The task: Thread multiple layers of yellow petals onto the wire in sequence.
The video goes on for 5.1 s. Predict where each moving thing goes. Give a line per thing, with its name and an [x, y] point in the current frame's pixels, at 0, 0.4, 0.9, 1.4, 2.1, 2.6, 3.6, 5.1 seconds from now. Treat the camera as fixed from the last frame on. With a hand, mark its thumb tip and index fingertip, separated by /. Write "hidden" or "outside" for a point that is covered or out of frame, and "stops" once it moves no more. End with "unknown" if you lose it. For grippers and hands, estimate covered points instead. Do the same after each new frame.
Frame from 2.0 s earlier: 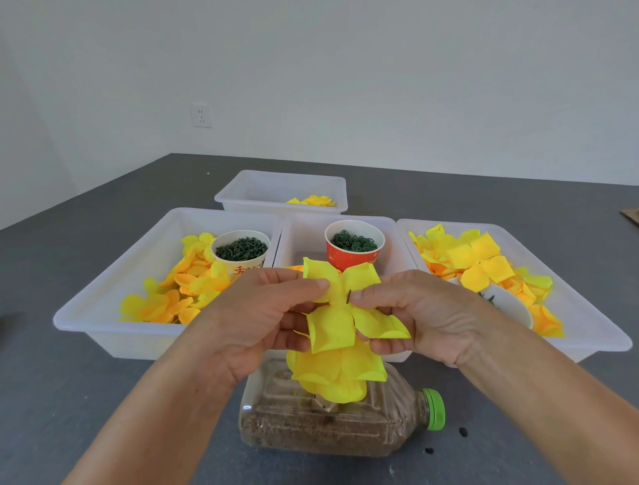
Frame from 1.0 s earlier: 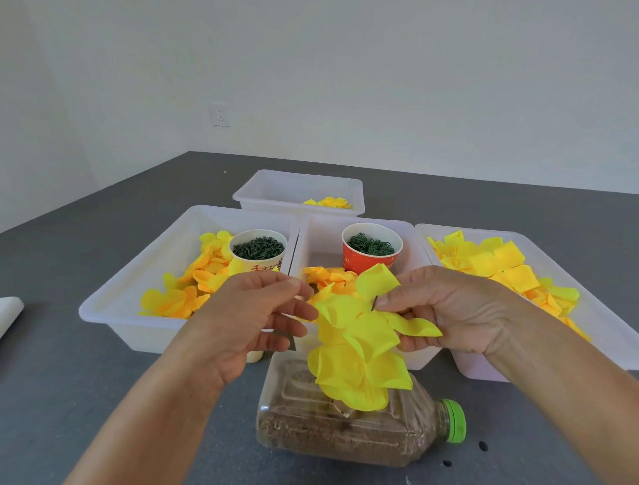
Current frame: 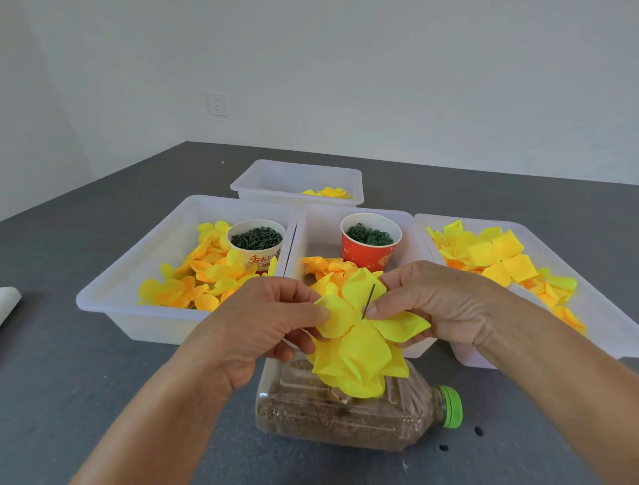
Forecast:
yellow four-lobed petal layer: [363, 320] [362, 322] [361, 325] [358, 330] [358, 333] [359, 332] [362, 325] [359, 331]
left hand: [328, 314]/[328, 313] [328, 317]/[326, 320] [320, 323]/[317, 330] [321, 335]/[323, 327] [358, 338]/[362, 329] [366, 339]/[365, 327] [380, 331]/[378, 301] [375, 263]/[390, 257]
right hand: [360, 322]/[350, 316] [360, 324]/[353, 314] [359, 328]/[354, 316] [354, 336]/[350, 309] [355, 344]/[358, 332] [353, 342]/[354, 329] [369, 300]/[368, 301] [470, 255]/[467, 256]

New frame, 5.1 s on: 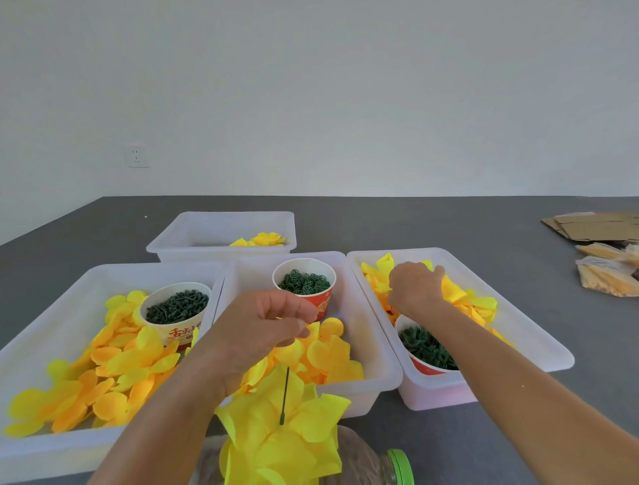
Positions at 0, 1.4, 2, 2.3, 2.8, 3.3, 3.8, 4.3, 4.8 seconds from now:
yellow four-lobed petal layer: [431, 280] [316, 287] [290, 280] [286, 285] [289, 306] [284, 279] [284, 308] [283, 351] [275, 371]
left hand: [299, 326]/[315, 316] [314, 288]/[312, 286] [265, 276]/[279, 272] [256, 300]/[272, 276] [261, 302]/[262, 303] [258, 280]/[268, 264] [261, 292]/[278, 291] [264, 325]/[280, 313] [262, 362]/[278, 336]
right hand: [401, 289]/[399, 290] [315, 270]/[318, 274] [316, 270]/[303, 258] [319, 273]/[300, 260] [320, 303]/[319, 299] [315, 277]/[310, 261] [309, 294]/[286, 264] [306, 334]/[277, 311] [299, 357]/[272, 333]

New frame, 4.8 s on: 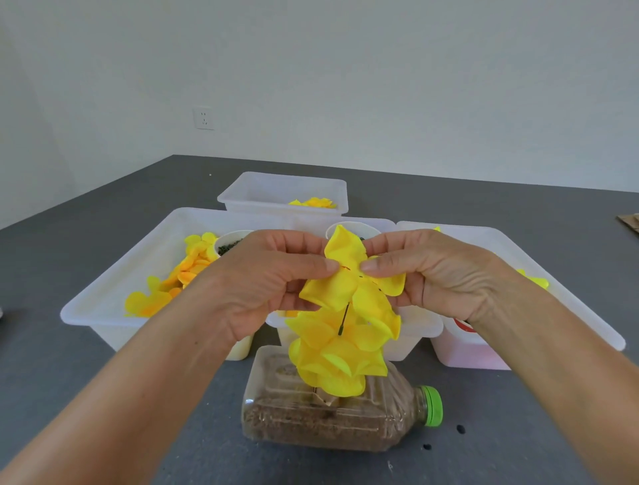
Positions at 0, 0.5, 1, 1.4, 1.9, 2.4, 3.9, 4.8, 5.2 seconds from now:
yellow four-lobed petal layer: [354, 274] [350, 278] [351, 287] [351, 287] [352, 289] stops
left hand: [338, 274]/[348, 262] [346, 276]/[346, 264] [349, 290]/[350, 271] [307, 267]/[318, 268] [309, 324]/[307, 303] [305, 327]/[309, 300] [354, 292]/[351, 294] [352, 287]/[357, 285] [352, 289]/[356, 283]
right hand: [367, 276]/[341, 261] [357, 285]/[340, 267] [361, 291]/[346, 278] [361, 291]/[347, 280] [361, 290]/[343, 278] [359, 292]/[332, 281] [358, 298]/[323, 285] [355, 293]/[331, 275] [355, 291]/[325, 275]

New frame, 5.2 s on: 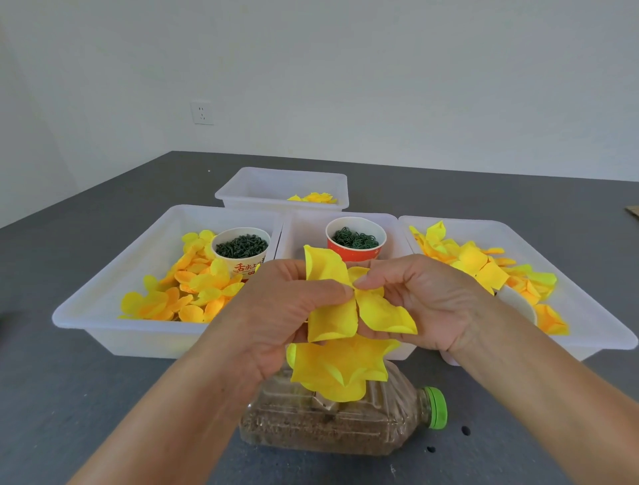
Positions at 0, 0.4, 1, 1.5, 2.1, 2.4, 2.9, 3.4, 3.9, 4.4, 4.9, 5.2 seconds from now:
yellow four-lobed petal layer: [354, 291] [355, 292] [351, 291] [351, 290] [349, 302] [346, 310] [344, 316] [345, 324] [343, 323] [341, 327] stops
left hand: [352, 290]/[355, 282] [354, 287]/[361, 284] [346, 286]/[355, 288] [347, 288]/[355, 289] [350, 297]/[354, 302] [293, 292]/[303, 290] [306, 341]/[300, 326] [308, 354]/[306, 328] [306, 335]/[303, 327] [338, 349]/[307, 308] [343, 327]/[348, 317] [340, 327]/[347, 321]
right hand: [354, 292]/[323, 275] [346, 297]/[334, 280] [345, 287]/[334, 276] [344, 290]/[336, 279] [351, 305]/[328, 289] [351, 314]/[325, 293] [347, 322]/[322, 307] [344, 327]/[330, 309] [342, 321]/[342, 302] [341, 325]/[344, 305] [337, 329]/[336, 307] [337, 336]/[335, 313]

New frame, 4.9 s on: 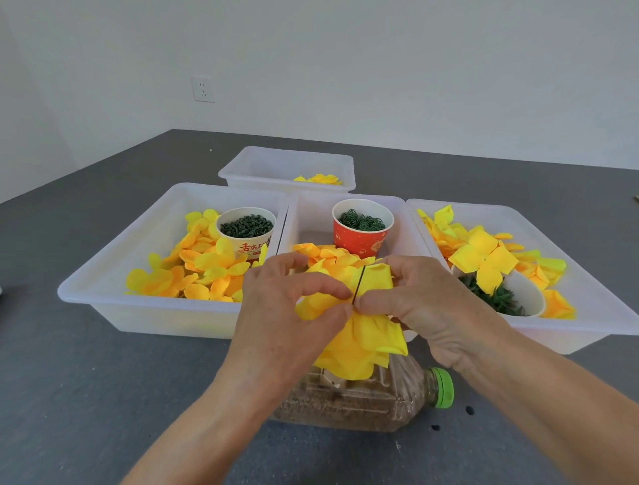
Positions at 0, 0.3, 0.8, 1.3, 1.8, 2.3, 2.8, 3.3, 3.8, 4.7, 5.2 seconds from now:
left hand: [356, 306]/[361, 295] [352, 306]/[360, 299] [373, 328]/[367, 298] [348, 337]/[350, 333] [345, 340]/[347, 342] [350, 309]/[351, 300] [352, 318]/[350, 312] [354, 316]/[355, 314] [361, 316]/[359, 318] [369, 313]/[368, 313] [371, 311]/[371, 312]
right hand: [348, 308]/[347, 286] [348, 315]/[345, 293] [348, 314]/[343, 297] [348, 314]/[339, 289] [348, 322]/[336, 294] [345, 319]/[343, 309] [343, 322]/[343, 314] [344, 323]/[344, 315] [347, 321]/[347, 308] [482, 284]/[471, 282] [493, 288]/[478, 286]

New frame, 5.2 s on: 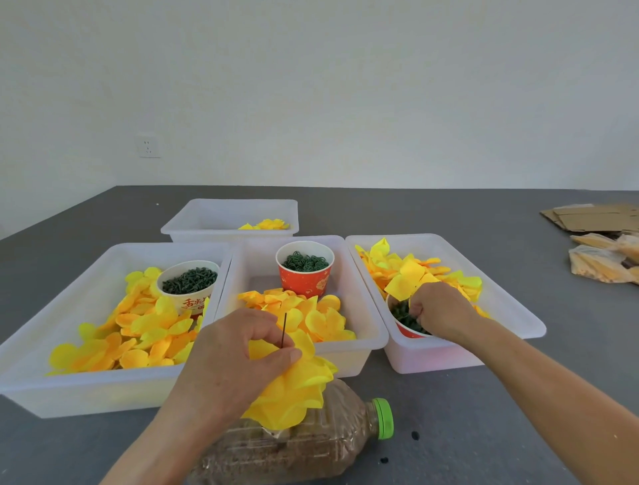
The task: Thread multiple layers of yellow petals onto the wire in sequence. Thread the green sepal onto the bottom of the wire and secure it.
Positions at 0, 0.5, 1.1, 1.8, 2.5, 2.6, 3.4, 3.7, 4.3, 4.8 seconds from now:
green star-shaped sepal: hidden [420, 303] [433, 305] [430, 292] [428, 276] [429, 269] [279, 273] [275, 270] [283, 304] [284, 317]
left hand: [300, 354]/[298, 354] [301, 355]/[300, 352] [302, 355]/[299, 349] [301, 355]/[298, 349] [302, 355]/[297, 351] [303, 355]/[298, 350] [282, 273]/[282, 268] [269, 267]/[271, 263] [276, 307]/[280, 292] [278, 310]/[283, 306]
right hand: [423, 310]/[412, 310] [424, 289]/[429, 299] [431, 297]/[426, 297] [439, 282]/[426, 280] [435, 275]/[429, 272] [433, 272]/[425, 268] [282, 270]/[275, 270] [282, 272]/[273, 267] [295, 305]/[289, 293] [287, 320]/[285, 309]

